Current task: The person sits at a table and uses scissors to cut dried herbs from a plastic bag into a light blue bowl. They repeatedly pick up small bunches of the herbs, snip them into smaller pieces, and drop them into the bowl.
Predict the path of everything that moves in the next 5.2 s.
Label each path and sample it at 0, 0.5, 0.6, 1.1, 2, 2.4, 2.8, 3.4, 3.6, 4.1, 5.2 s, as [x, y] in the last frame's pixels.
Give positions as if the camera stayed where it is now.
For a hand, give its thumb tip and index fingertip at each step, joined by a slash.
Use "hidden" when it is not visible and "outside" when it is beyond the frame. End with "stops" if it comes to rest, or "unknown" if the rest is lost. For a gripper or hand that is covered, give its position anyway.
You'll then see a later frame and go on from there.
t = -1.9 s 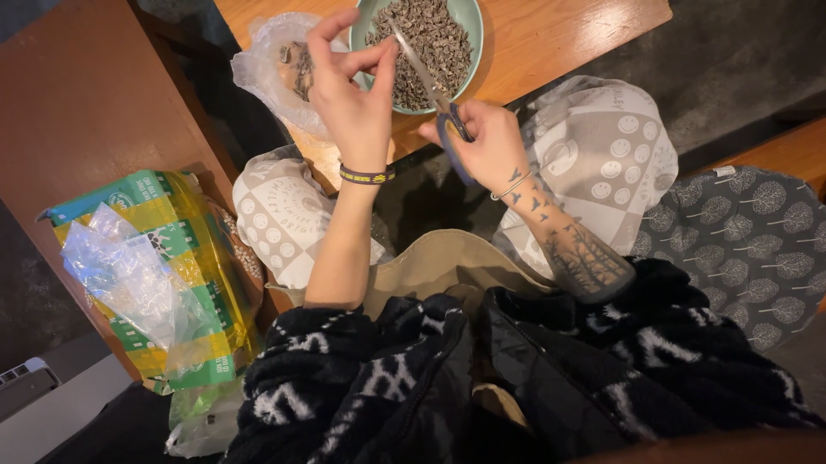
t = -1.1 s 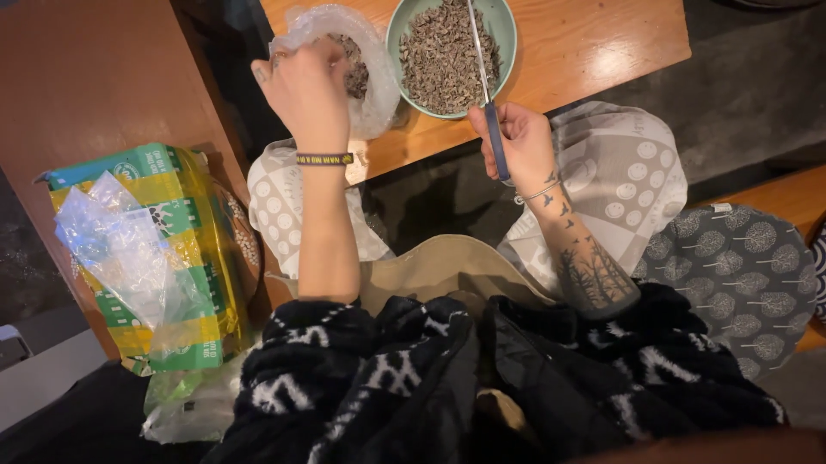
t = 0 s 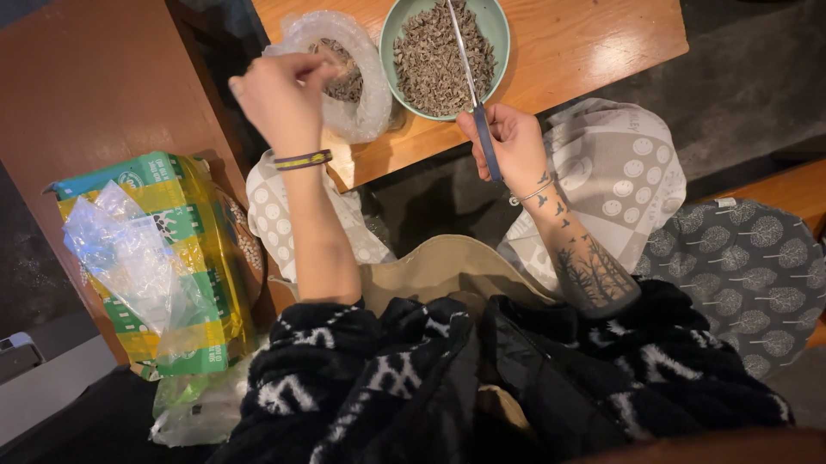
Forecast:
blue-handled scissors: [478, 107] [482, 107] [491, 102] [498, 100] [489, 102] [489, 104] [489, 104] [464, 123] stops
small dried herb bunch: [332, 64] [407, 41] [433, 38] [428, 53] hidden hidden hidden hidden hidden hidden hidden
small dried herb bunch: hidden hidden hidden hidden hidden hidden [331, 63] [419, 40] [429, 48] [429, 49] [436, 51]
left hand: [333, 59]/[329, 60] [408, 46]/[410, 35] [428, 40]/[442, 33] [435, 51]/[418, 53] [328, 64]/[342, 69] [347, 81]/[337, 80] [333, 61]/[330, 63] [410, 44]/[412, 36] [422, 50]/[421, 45] [423, 50]/[419, 44] [432, 51]/[430, 49]
right hand: [458, 116]/[478, 138] [462, 114]/[482, 135] [471, 108]/[493, 132] [477, 105]/[495, 130] [469, 109]/[487, 133] [467, 109]/[483, 132] [468, 110]/[487, 132] [447, 132]/[458, 146] stops

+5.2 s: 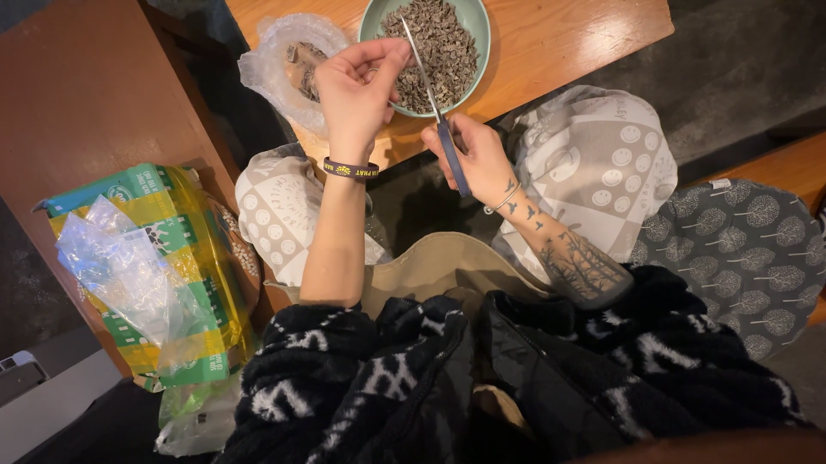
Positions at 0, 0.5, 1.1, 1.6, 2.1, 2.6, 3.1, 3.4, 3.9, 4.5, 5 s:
blue-handled scissors: [440, 121] [440, 123] [458, 107] [450, 108] [453, 105] [455, 110] [452, 115] [454, 114] [449, 117] stops
small dried herb bunch: hidden hidden hidden hidden [315, 72] [293, 50] [409, 47] [408, 46] stops
left hand: [406, 47]/[404, 44] [403, 49]/[405, 46] [410, 52]/[396, 41] [310, 72]/[311, 81] [308, 73]/[319, 82] [293, 55]/[287, 43] [398, 43]/[404, 45] [397, 39]/[401, 43] [400, 38]/[405, 41] [403, 36]/[403, 35] [406, 42]/[402, 37]
right hand: [425, 131]/[438, 147] [424, 132]/[434, 146] [438, 112]/[456, 138] [432, 116]/[449, 137] [436, 114]/[451, 136] [436, 116]/[450, 139] [437, 120]/[449, 145] [441, 122]/[456, 148] [438, 127]/[451, 152] [434, 126]/[450, 143] [433, 130]/[450, 144]

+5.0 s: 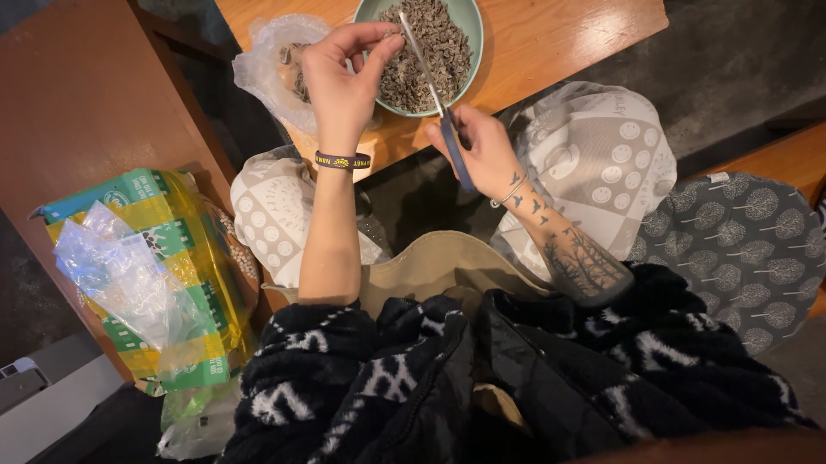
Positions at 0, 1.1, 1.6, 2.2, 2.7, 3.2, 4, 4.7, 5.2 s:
blue-handled scissors: [444, 116] [448, 113] [453, 108] [460, 102] [454, 103] [455, 104] [442, 118] [449, 105] [447, 111]
small dried herb bunch: hidden hidden hidden hidden hidden hidden [381, 10] [414, 29] [409, 38]
left hand: [398, 38]/[394, 32] [399, 40]/[394, 25] [388, 43]/[390, 9] [320, 34]/[321, 31] [325, 93]/[308, 80] [317, 78]/[316, 76] [377, 22]/[374, 3] [420, 42]/[406, 20] [406, 45]/[407, 35]
right hand: [428, 126]/[446, 140] [429, 122]/[449, 138] [431, 124]/[466, 133] [438, 114]/[468, 122] [433, 116]/[469, 129] [434, 117]/[468, 129] [428, 131]/[432, 146] [428, 124]/[453, 130] [429, 123]/[444, 133]

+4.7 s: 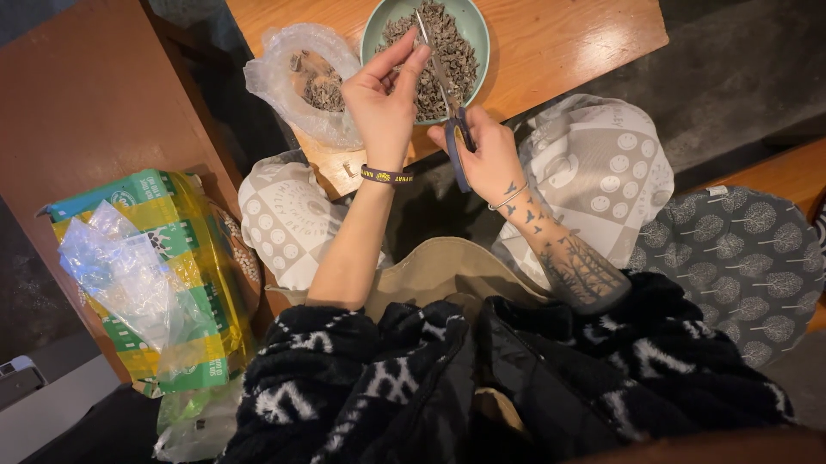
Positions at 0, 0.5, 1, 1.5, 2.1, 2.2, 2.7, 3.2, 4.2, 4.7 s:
small dried herb bunch: [422, 40] [417, 48] [414, 48] [407, 44] stops
left hand: [427, 53]/[414, 32] [413, 55]/[414, 46] [414, 59]/[412, 42] [403, 53]/[397, 42] [404, 51]/[398, 41] [408, 53]/[402, 45] [403, 51]/[400, 41] [407, 53]/[404, 44] [397, 51]/[364, 36] [405, 45]/[361, 33]
right hand: [432, 131]/[457, 138] [434, 131]/[448, 140] [433, 135]/[449, 138] [433, 133]/[452, 145] [433, 134]/[449, 145] [430, 138]/[443, 146] [431, 136]/[436, 147] [427, 138]/[439, 151] [429, 136]/[451, 148] [429, 138]/[477, 153]

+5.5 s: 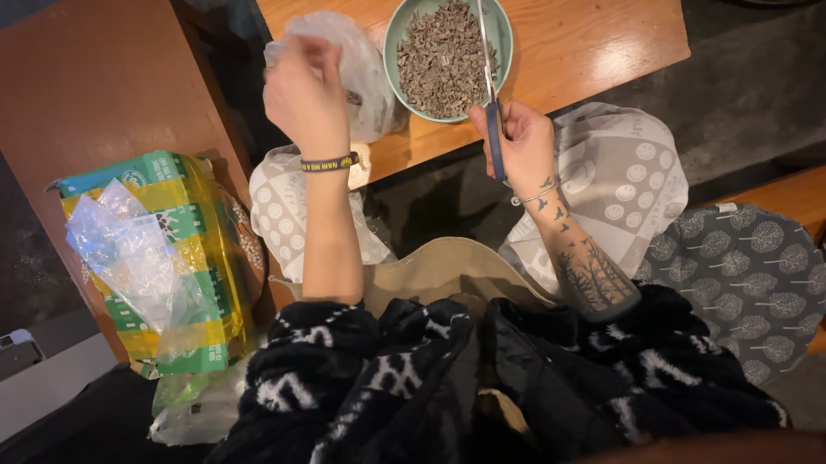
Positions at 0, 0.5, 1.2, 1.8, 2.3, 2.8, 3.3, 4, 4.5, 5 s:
blue-handled scissors: [492, 103] [489, 107] [487, 108] [490, 105] [471, 118] [462, 124] [473, 124] stops
small dried herb bunch: hidden hidden hidden [334, 70] [405, 20] [437, 26] [443, 47] [437, 54] [434, 45] [438, 52]
left hand: [334, 45]/[322, 52] [343, 93]/[332, 36] [315, 82]/[324, 87] [327, 65]/[324, 65] [407, 27]/[398, 16] [440, 37]/[427, 20] [440, 57]/[442, 39] [435, 61]/[443, 44] [434, 53]/[429, 41] [440, 60]/[438, 50]
right hand: [470, 110]/[486, 132] [466, 114]/[485, 136] [465, 114]/[482, 135] [468, 114]/[488, 133] [456, 125]/[464, 146] [457, 125]/[447, 158] [456, 129]/[475, 161] [449, 136]/[484, 148] [447, 139]/[483, 148] [449, 136]/[496, 153]

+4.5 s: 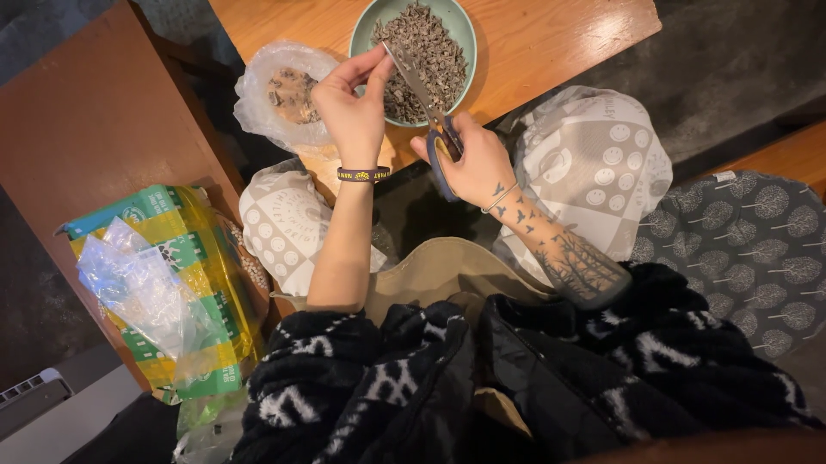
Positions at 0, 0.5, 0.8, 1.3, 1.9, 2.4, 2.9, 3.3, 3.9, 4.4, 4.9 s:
blue-handled scissors: [436, 125] [438, 121] [438, 122] [435, 126] [438, 127] [435, 126] [435, 124] [437, 121] [438, 113] [452, 100] [448, 101]
left hand: [391, 60]/[384, 49] [398, 66]/[395, 57] [397, 63]/[393, 54] [396, 66]/[390, 53] [393, 54]/[350, 37] [381, 49]/[334, 42] [394, 51]/[338, 44] [388, 47]/[333, 47] [382, 49]/[385, 41] [415, 62]/[395, 69] [284, 92]/[301, 117]
right hand: [415, 143]/[453, 147] [417, 139]/[467, 151] [418, 140]/[465, 153] [416, 142]/[444, 148] [419, 137]/[454, 159] [424, 130]/[433, 163] [424, 129]/[436, 162] [426, 130]/[443, 161] [445, 110]/[430, 162] [459, 95]/[455, 134] [458, 96]/[433, 146]

